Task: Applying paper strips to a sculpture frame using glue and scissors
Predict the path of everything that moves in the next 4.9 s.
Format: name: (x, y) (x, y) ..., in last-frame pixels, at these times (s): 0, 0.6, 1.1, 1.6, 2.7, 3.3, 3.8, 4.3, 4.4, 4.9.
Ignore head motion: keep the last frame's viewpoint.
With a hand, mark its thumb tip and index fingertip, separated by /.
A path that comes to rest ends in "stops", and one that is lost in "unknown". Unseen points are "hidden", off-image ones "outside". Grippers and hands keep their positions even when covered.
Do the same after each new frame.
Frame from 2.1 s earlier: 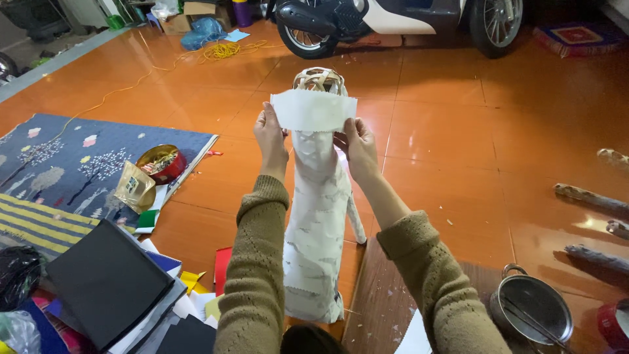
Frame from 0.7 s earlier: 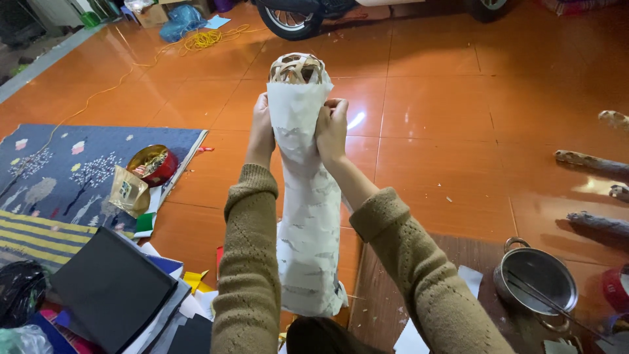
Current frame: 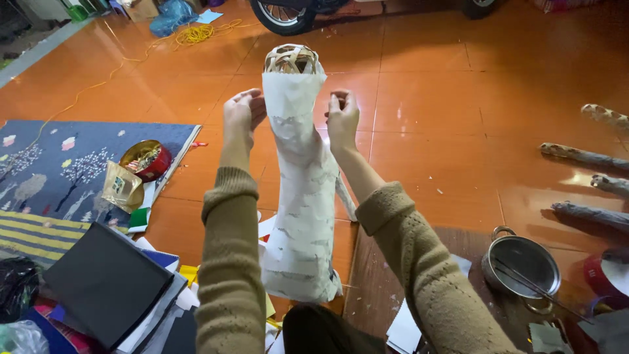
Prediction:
paper-covered bamboo horse sculpture: (305, 179) (317, 183) (310, 182) (325, 172) (428, 173) (438, 174) (448, 174) stops
white paper strip: (291, 94) (298, 109) (283, 97) (295, 92) hidden hidden hidden hidden hidden hidden
thin glue stick applicator: (526, 282) (526, 282) (526, 282) (526, 282) (526, 282) (526, 282) (526, 282) (510, 277) (510, 274) (515, 271)
left hand: (247, 97)/(258, 92) (247, 96)/(286, 96) (234, 285)/(240, 280) (325, 290)/(330, 281) (385, 253)/(380, 239) (387, 242)/(385, 229) (384, 253)/(374, 225) (392, 320)/(371, 311) (394, 324)/(373, 313) (383, 321)/(379, 316)
right hand: (332, 98)/(330, 94) (337, 83)/(339, 87) (342, 201)/(338, 172) (343, 199)/(345, 180) (445, 253)/(431, 240) (434, 245)/(448, 237) (433, 246)/(459, 223) (509, 296)/(509, 288) (512, 299)/(512, 293) (525, 290)/(526, 290)

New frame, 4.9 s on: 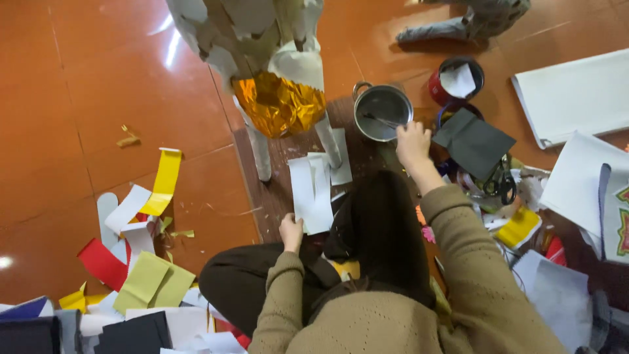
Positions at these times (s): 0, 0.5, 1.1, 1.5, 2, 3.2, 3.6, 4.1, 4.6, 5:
white paper strip: (305, 195) (294, 187) (298, 189) (294, 192) (290, 193) (284, 187) (281, 190) (287, 190) (290, 188) (300, 189)
thin glue stick applicator: (388, 123) (393, 114) (386, 122) (376, 129) (383, 163) (314, 235) (329, 224) (299, 173) (311, 174) (389, 148)
left hand: (302, 219)/(297, 217) (298, 215)/(293, 208) (291, 208)/(291, 204) (297, 209)/(293, 206) (299, 210)/(294, 206) (299, 207)/(296, 211) (297, 209)/(293, 213) (300, 210)/(297, 213) (300, 209)/(296, 208) (298, 207)/(297, 205)
right hand: (400, 134)/(400, 134) (401, 134)/(403, 129) (383, 143)/(387, 132) (389, 149)/(386, 139) (392, 173)/(383, 167) (343, 252)/(333, 244) (351, 243)/(345, 232) (317, 192)/(311, 190) (328, 195)/(323, 188) (399, 175)/(396, 163)

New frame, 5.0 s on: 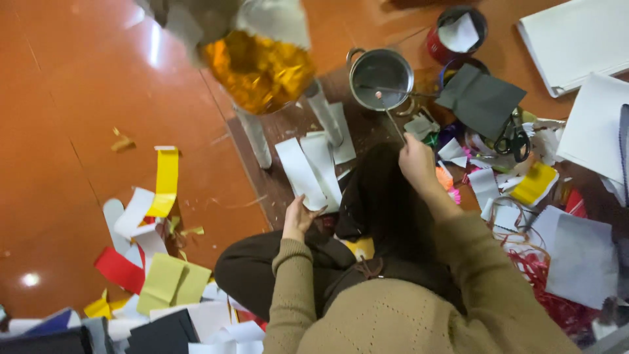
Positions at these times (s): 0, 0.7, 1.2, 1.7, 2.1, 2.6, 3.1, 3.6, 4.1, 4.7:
white paper strip: (300, 174) (300, 192) (285, 191) (293, 183) (306, 179) (336, 192) (336, 211) (350, 208) (358, 206) (326, 180)
thin glue stick applicator: (392, 120) (396, 108) stops
gold-handled scissors: hidden (470, 250) (470, 250) (460, 253) (464, 249) (405, 247) (379, 239) (389, 232) (400, 234) (442, 238)
left hand: (302, 192)/(302, 189) (280, 195)/(293, 192) (277, 191)/(268, 177) (268, 175)/(267, 172) (297, 178)/(291, 167) (333, 205)/(331, 183) (332, 215)/(338, 198) (347, 215)/(352, 199) (361, 217)/(366, 202) (315, 190)/(318, 184)
right hand: (405, 148)/(401, 135) (310, 202)/(306, 199) (395, 191)/(394, 177) (465, 268)/(469, 268) (462, 271)/(471, 245) (405, 257)/(393, 244) (377, 252)/(367, 230) (384, 251)/(381, 230) (385, 246)/(388, 226) (437, 249)/(444, 243)

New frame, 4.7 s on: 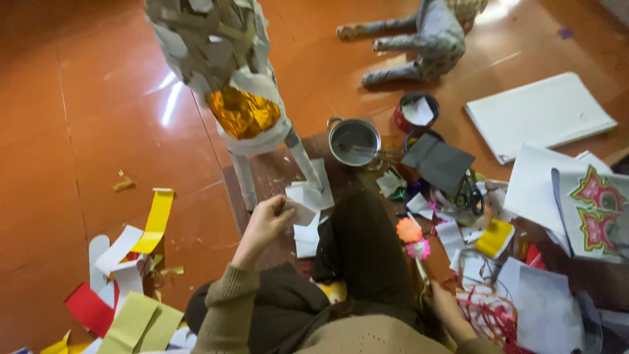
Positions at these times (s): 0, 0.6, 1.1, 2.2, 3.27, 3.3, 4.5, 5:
white paper strip: (303, 205) (299, 202) (301, 216) (289, 226) outside outside outside outside
left hand: (293, 214)/(296, 209) (287, 215)/(295, 211) (285, 219)/(293, 218) (280, 226)/(275, 222) outside outside (135, 43)/(140, 21) (139, 41)/(143, 22)
right hand: (423, 293)/(430, 288) (317, 203)/(311, 198) (317, 210)/(312, 208) (293, 230)/(288, 209) outside outside outside/(213, 1) (229, 5)/(225, 16)

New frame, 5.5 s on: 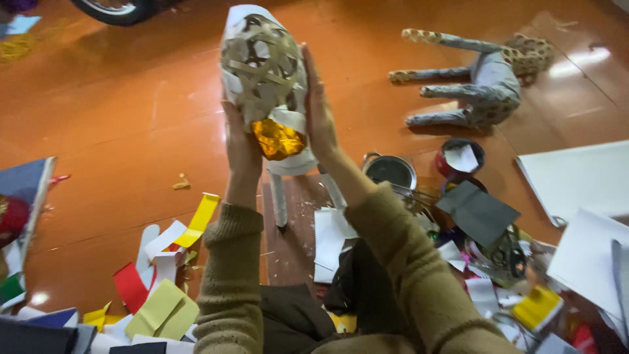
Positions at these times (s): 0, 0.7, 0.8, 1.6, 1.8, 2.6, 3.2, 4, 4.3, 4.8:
paper-covered bamboo horse sculpture: (277, 113) (274, 125) (273, 135) stops
white paper strip: (327, 244) (327, 244) (327, 244) (327, 244) (324, 245) (315, 232) (304, 241) stops
thin glue stick applicator: (394, 196) (394, 196) (394, 196) (394, 196) (392, 192) (373, 194) (304, 225) (319, 268) (323, 265) (295, 215)
left hand: (224, 107)/(243, 85) (209, 121)/(223, 92) (217, 126)/(226, 99) (320, 258)/(307, 257) (325, 260)/(309, 259) (310, 254)/(308, 256) (306, 261)/(304, 262) (304, 260)/(305, 264) (301, 255)/(303, 260) (303, 254)/(304, 260)
right hand: (318, 86)/(306, 51) (307, 117)/(300, 76) (309, 126)/(308, 90) (354, 228)/(353, 221) (395, 208)/(394, 197) (391, 218)/(383, 209) (328, 242)/(321, 236) (345, 289)/(340, 284) (348, 291)/(343, 284) (313, 237)/(306, 230)

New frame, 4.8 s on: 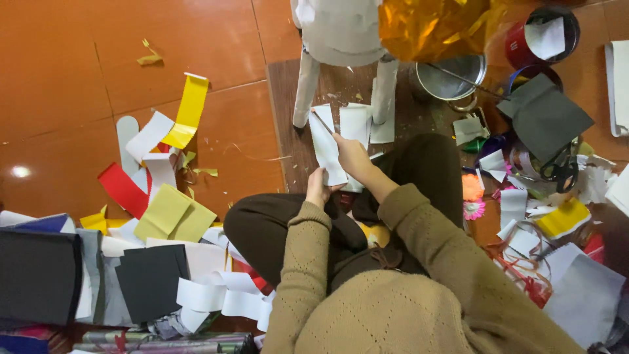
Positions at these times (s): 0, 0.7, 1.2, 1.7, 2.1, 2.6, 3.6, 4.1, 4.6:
white paper strip: (327, 146) (327, 149) (337, 166) (342, 170) (338, 185) (349, 163) outside outside outside
thin glue stick applicator: (325, 125) (345, 128) (469, 113) (487, 117) (487, 117) (487, 117) (487, 117) hidden hidden
left hand: (324, 163)/(321, 166) (326, 168)/(323, 168) (326, 166)/(324, 166) (322, 174)/(329, 172) (332, 197)/(325, 177) (299, 188)/(298, 185) outside outside outside
right hand: (342, 149)/(332, 138) (360, 151)/(353, 137) (461, 149)/(467, 133) (374, 174)/(367, 160) (363, 199)/(361, 197) (523, 126)/(514, 137) outside outside outside

